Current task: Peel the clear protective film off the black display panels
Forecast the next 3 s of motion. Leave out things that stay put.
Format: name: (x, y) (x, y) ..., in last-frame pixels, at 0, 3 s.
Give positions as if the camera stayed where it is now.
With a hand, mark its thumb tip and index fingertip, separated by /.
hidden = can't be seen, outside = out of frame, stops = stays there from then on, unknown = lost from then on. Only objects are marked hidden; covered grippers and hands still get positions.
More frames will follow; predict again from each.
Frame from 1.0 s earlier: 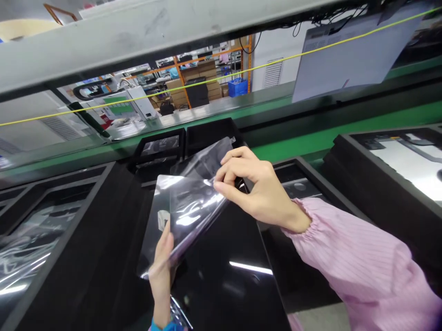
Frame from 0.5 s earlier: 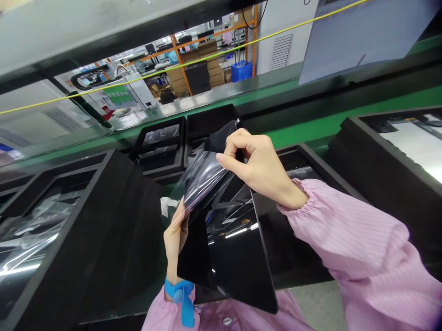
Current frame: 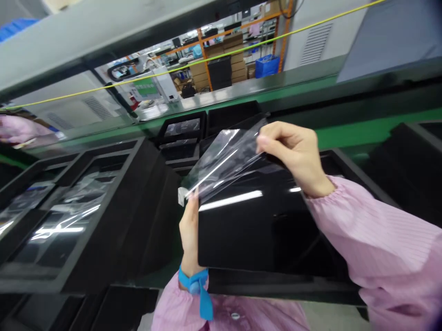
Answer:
black display panel: (252, 211) (218, 175)
left hand: (199, 197)/(199, 190) (206, 220)/(179, 190)
right hand: (258, 140)/(267, 154) (274, 157)/(287, 171)

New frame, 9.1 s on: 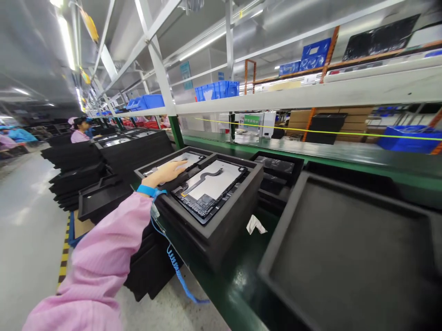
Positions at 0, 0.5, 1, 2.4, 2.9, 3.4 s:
black display panel: (176, 165) (131, 173) hidden hidden hidden hidden
black foam tray: hidden hidden (190, 177) (200, 180) stops
left hand: (190, 168)/(190, 163) (176, 189)/(161, 159) (152, 191)/(158, 179) (218, 267)/(188, 246) (219, 262)/(192, 248) (218, 263)/(192, 249)

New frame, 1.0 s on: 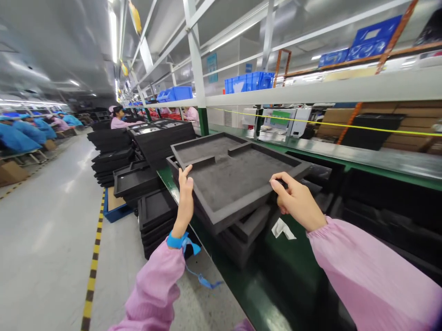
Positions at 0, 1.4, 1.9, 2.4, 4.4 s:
black foam tray: (235, 170) (246, 175) stops
left hand: (193, 180)/(196, 169) (246, 266)/(215, 238) (246, 261)/(218, 242) (244, 262)/(218, 242) (313, 322)/(320, 322)
right hand: (270, 181)/(270, 184) (277, 273)/(269, 253) (264, 291)/(250, 266) (266, 284)/(249, 263) (285, 259)/(273, 247)

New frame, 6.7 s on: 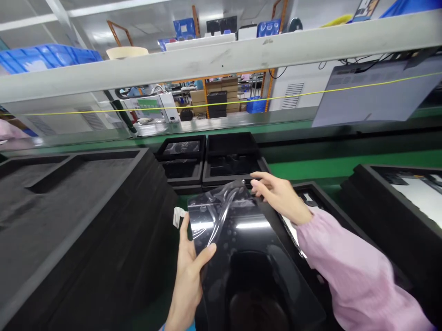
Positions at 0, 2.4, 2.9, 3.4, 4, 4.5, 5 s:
black display panel: (249, 267) (224, 254) (221, 255) (245, 267) (253, 270) (235, 294) (132, 202)
clear protective film: (222, 204) hidden (211, 250) (210, 219) (215, 206) (225, 188) hidden
left hand: (210, 234)/(186, 213) (203, 278)/(179, 223) (188, 281)/(162, 235) (198, 225)/(188, 202) (198, 221)/(184, 195) (201, 222)/(179, 182) (32, 181)/(24, 130)

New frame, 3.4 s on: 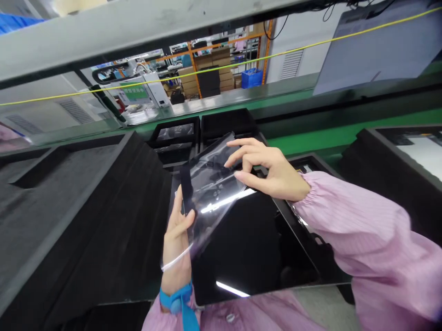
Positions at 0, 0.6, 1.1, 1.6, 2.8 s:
black display panel: (245, 234) (248, 235) (246, 229) (135, 157) (20, 228)
clear protective film: (206, 193) (208, 178) (219, 158) hidden hidden
clear plastic sheet: hidden hidden hidden (243, 230) (246, 213)
left hand: (196, 201)/(185, 181) (195, 198)/(178, 174) (194, 195)/(166, 157) outside outside/(216, 294)
right hand: (236, 175)/(254, 181) (248, 158)/(262, 172) (265, 137)/(279, 156) (241, 154)/(236, 164) (259, 257)/(242, 250)

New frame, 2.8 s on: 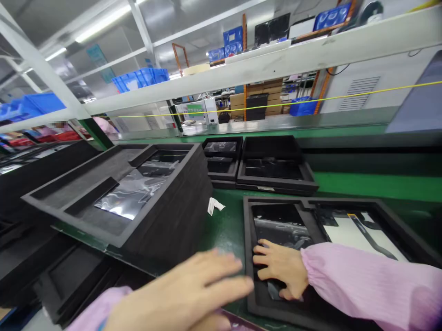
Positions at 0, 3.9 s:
black display panel: (359, 236) (269, 249)
clear plastic sheet: (280, 239) (150, 183)
left hand: (224, 316)/(253, 283) (222, 205)/(221, 189)
right hand: (285, 297)/(266, 280) (281, 185)/(291, 199)

